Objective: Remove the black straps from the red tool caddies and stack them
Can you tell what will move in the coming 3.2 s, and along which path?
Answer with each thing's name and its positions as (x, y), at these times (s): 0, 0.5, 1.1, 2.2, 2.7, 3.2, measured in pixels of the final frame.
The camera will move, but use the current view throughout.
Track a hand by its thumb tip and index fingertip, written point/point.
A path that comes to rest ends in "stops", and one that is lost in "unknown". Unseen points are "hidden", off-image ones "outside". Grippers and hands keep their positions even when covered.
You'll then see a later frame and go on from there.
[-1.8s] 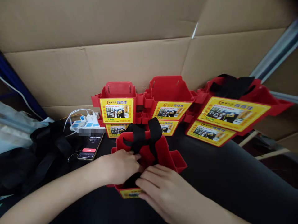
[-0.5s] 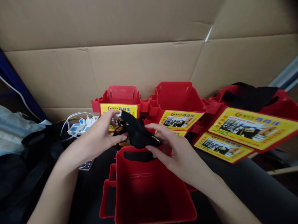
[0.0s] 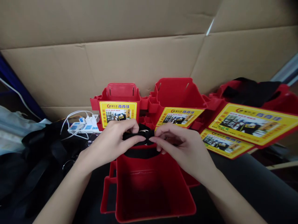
black strap with metal rings: (142, 140) (146, 140) (148, 144) (166, 122) (159, 147) (160, 150)
left hand: (144, 136)/(136, 135) (137, 131)/(143, 134) (146, 147)/(151, 133) (138, 131)/(133, 129) (105, 135)/(110, 133) (112, 139)/(115, 134)
right hand: (152, 138)/(156, 136) (151, 143)/(151, 136) (158, 138)/(151, 138) (175, 121)/(170, 125) (194, 142)/(187, 139) (185, 148)/(182, 143)

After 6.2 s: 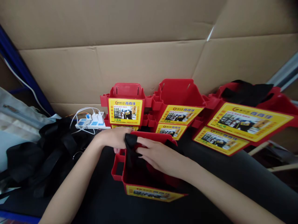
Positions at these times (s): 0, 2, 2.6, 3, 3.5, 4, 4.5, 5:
red tool caddy with yellow label: (151, 169) (155, 172) (152, 174) (141, 177) stops
black strap with metal rings: (135, 149) (140, 160) (160, 168) (142, 165) (151, 159) (159, 164) (154, 151) (186, 161)
left hand: (130, 147)/(131, 148) (131, 156)/(134, 133) (150, 145)/(145, 145) (143, 148)/(141, 148) (142, 147)/(140, 148) (142, 146)/(142, 148) stops
right hand: (143, 155)/(138, 157) (157, 165)/(154, 165) (176, 143)/(174, 146) (178, 148)/(171, 142) (174, 148)/(167, 143) (172, 148)/(161, 138) (165, 146)/(154, 137) (172, 144)/(164, 135)

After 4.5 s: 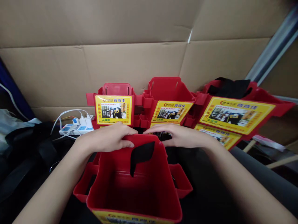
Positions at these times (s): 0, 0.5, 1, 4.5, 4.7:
red tool caddy with yellow label: (133, 180) (133, 181) (136, 180) (116, 142) (116, 142)
black strap with metal rings: (147, 151) (183, 161) (211, 165) hidden hidden
red tool caddy with yellow label: (237, 106) (237, 106) (237, 106) (162, 192) (167, 195)
black strap with metal rings: (229, 88) (229, 88) (229, 88) (154, 150) (149, 156)
left hand: (132, 145)/(133, 146) (133, 144)/(133, 145) outside/(114, 214) (169, 217)/(164, 205) unknown
right hand: (159, 144)/(146, 135) (167, 143)/(158, 135) (180, 195)/(167, 171) unknown

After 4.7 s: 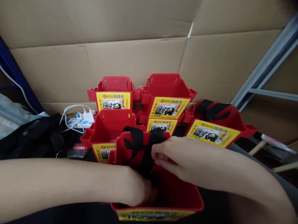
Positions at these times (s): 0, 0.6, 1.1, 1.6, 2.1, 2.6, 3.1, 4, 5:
black strap with metal rings: (144, 149) (136, 130) (138, 129) (139, 127) (144, 133) (141, 130) (145, 130) (141, 131) (142, 143)
right hand: (162, 156)/(166, 165) (144, 139)/(127, 137) (140, 132)/(145, 139) (149, 129)/(146, 132) (144, 120)/(155, 129) (146, 126)/(160, 132) (167, 135)/(183, 140) (143, 126)/(130, 114) unknown

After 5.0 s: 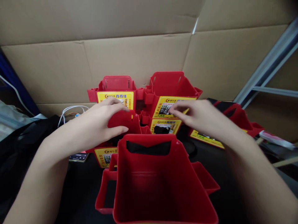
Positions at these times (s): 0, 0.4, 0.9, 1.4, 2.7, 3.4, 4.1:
red tool caddy with yellow label: (159, 182) (161, 182) (164, 184) (153, 180) (164, 182) (157, 178) (156, 180)
black strap with metal rings: (150, 147) (140, 165) (138, 190) hidden (173, 169) (163, 175) (164, 168)
left hand: (125, 131)/(129, 115) (127, 139)/(128, 141) (124, 138)/(126, 144) (125, 138)/(130, 140) (124, 140)/(129, 143) (126, 141)/(131, 140) (137, 139)/(142, 137)

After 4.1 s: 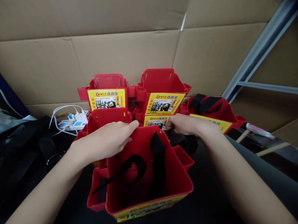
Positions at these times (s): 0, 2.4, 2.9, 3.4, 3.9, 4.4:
red tool caddy with yellow label: (145, 173) (152, 185) (184, 145) (166, 132) (169, 136) (163, 132)
black strap with metal rings: (156, 162) (195, 152) (234, 177) (220, 180) (140, 193) outside
left hand: (128, 135)/(133, 133) (135, 140)/(141, 140) (173, 121)/(176, 113) (157, 140)/(158, 138) outside/(161, 183) (14, 98)/(33, 103)
right hand: (168, 132)/(162, 133) (175, 169)/(167, 156) (217, 178)/(208, 166) (199, 184)/(189, 172) (139, 190)/(129, 184) (123, 145)/(117, 137)

